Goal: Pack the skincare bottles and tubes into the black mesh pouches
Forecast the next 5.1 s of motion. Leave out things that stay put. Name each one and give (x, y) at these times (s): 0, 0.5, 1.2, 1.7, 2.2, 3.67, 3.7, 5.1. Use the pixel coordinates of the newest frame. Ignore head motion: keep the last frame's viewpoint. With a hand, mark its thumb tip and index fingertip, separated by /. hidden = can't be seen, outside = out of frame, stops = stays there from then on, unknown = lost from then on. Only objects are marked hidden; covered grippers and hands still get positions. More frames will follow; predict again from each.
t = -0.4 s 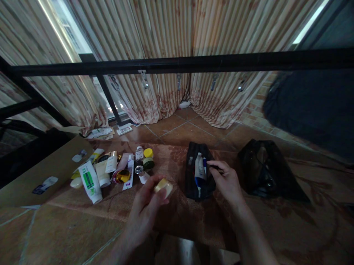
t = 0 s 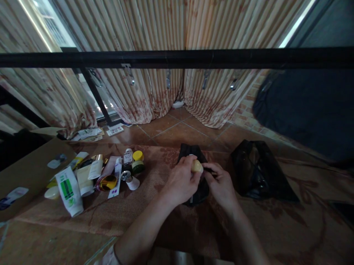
small bottle with pale yellow cap: (196, 167) (185, 163) (187, 165) (187, 165) (187, 166) hidden hidden hidden
left hand: (199, 171)/(199, 158) (187, 168)/(186, 157) (188, 171)/(188, 160) (188, 171)/(188, 158) (187, 171)/(188, 158) (185, 162)/(182, 157) (187, 163)/(186, 159) (179, 170)/(178, 158)
right hand: (204, 171)/(199, 167) (206, 169)/(201, 165) (208, 170)/(200, 166) (207, 171)/(200, 166) (208, 171)/(201, 166) (206, 166)/(208, 158) (205, 166)/(208, 158) (204, 167)/(204, 162)

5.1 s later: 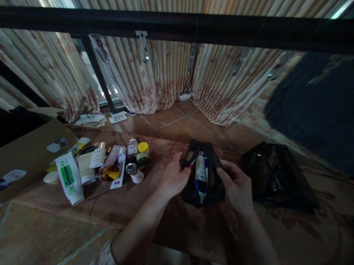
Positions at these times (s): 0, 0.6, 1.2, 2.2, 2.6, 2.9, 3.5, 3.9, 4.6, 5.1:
white bottle with silver cap: (135, 173) (135, 173) (135, 173) (135, 175) (142, 172) (154, 160) (161, 164) (162, 163) (160, 157) (160, 153)
left hand: (189, 168)/(188, 154) (193, 162)/(191, 161) (194, 162)/(194, 159) (133, 178)/(137, 164) (145, 167)/(142, 167) (151, 148)/(151, 153) (153, 136)/(170, 147) (156, 138)/(169, 146) unknown

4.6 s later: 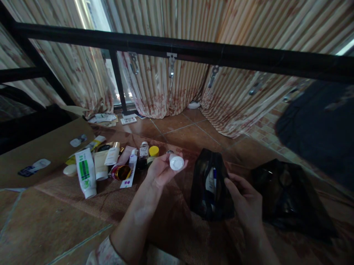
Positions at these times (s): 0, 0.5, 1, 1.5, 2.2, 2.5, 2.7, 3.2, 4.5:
white bottle with silver cap: (172, 162) (171, 158) (172, 159) (172, 160) (179, 158) (181, 159) (180, 162) (168, 165) (161, 170)

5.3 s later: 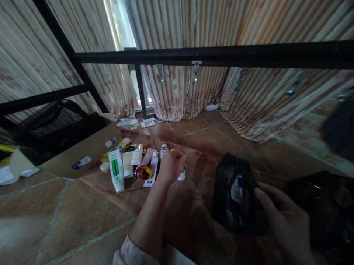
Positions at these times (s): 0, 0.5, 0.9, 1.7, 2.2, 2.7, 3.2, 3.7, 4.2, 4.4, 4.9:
white and blue tube: (236, 192) (236, 192) (236, 192) (236, 192) (233, 188) (239, 188) (238, 186) stops
left hand: (183, 156)/(185, 160) (186, 154)/(185, 162) (190, 154)/(189, 158) (222, 187)/(227, 170) (220, 187)/(227, 170) (218, 186)/(224, 169) (218, 184)/(225, 167) (216, 181)/(220, 164) stops
right hand: (255, 189)/(257, 185) (257, 188)/(256, 183) (259, 187)/(257, 183) (254, 192)/(246, 188) (225, 195)/(235, 195) (246, 196)/(245, 188) stops

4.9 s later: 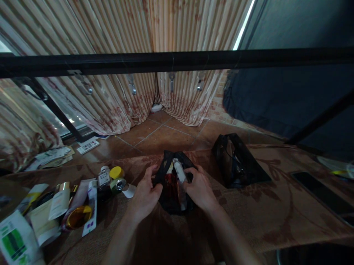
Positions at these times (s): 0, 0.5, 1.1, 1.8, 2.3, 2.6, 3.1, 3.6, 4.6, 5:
white and blue tube: (180, 174) (179, 175) (177, 179) (177, 179) (177, 179) (177, 179) (177, 179) (176, 177) (178, 179) (180, 186)
left hand: (158, 184)/(159, 166) (158, 185)/(159, 167) (160, 184)/(161, 167) (164, 183)/(163, 168) (167, 183)/(163, 168) (167, 183)/(164, 168) (165, 184)/(164, 166) (183, 196)/(177, 194) (179, 208)/(185, 200) (172, 187)/(175, 178)
right hand: (187, 182)/(184, 174) (186, 182)/(183, 172) (190, 185)/(182, 173) (187, 180)/(185, 171) (185, 177)/(186, 171) (185, 187)/(183, 172) (186, 191)/(180, 173) (185, 190)/(179, 176) (187, 186)/(182, 173) (186, 186)/(182, 173)

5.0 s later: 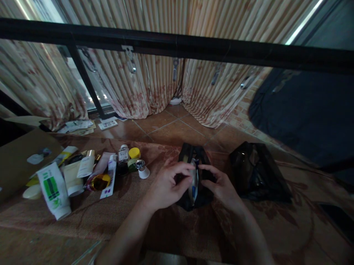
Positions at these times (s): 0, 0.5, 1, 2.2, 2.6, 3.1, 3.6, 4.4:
white bottle with silver cap: (143, 170) (143, 170) (143, 170) hidden hidden hidden (135, 176) (135, 176)
left hand: (190, 178)/(196, 171) (151, 159)/(148, 146) (144, 167)/(150, 160) (144, 174)/(153, 166) (137, 173)/(146, 160) (138, 173)/(144, 160) (135, 161)/(136, 153) (94, 163)/(97, 159)
right hand: (202, 181)/(198, 168) (200, 176)/(198, 167) (200, 175)/(197, 168) (199, 176)/(197, 169) (199, 177)/(197, 170) (201, 174)/(202, 168) (201, 172)/(202, 167) (199, 168)/(201, 163)

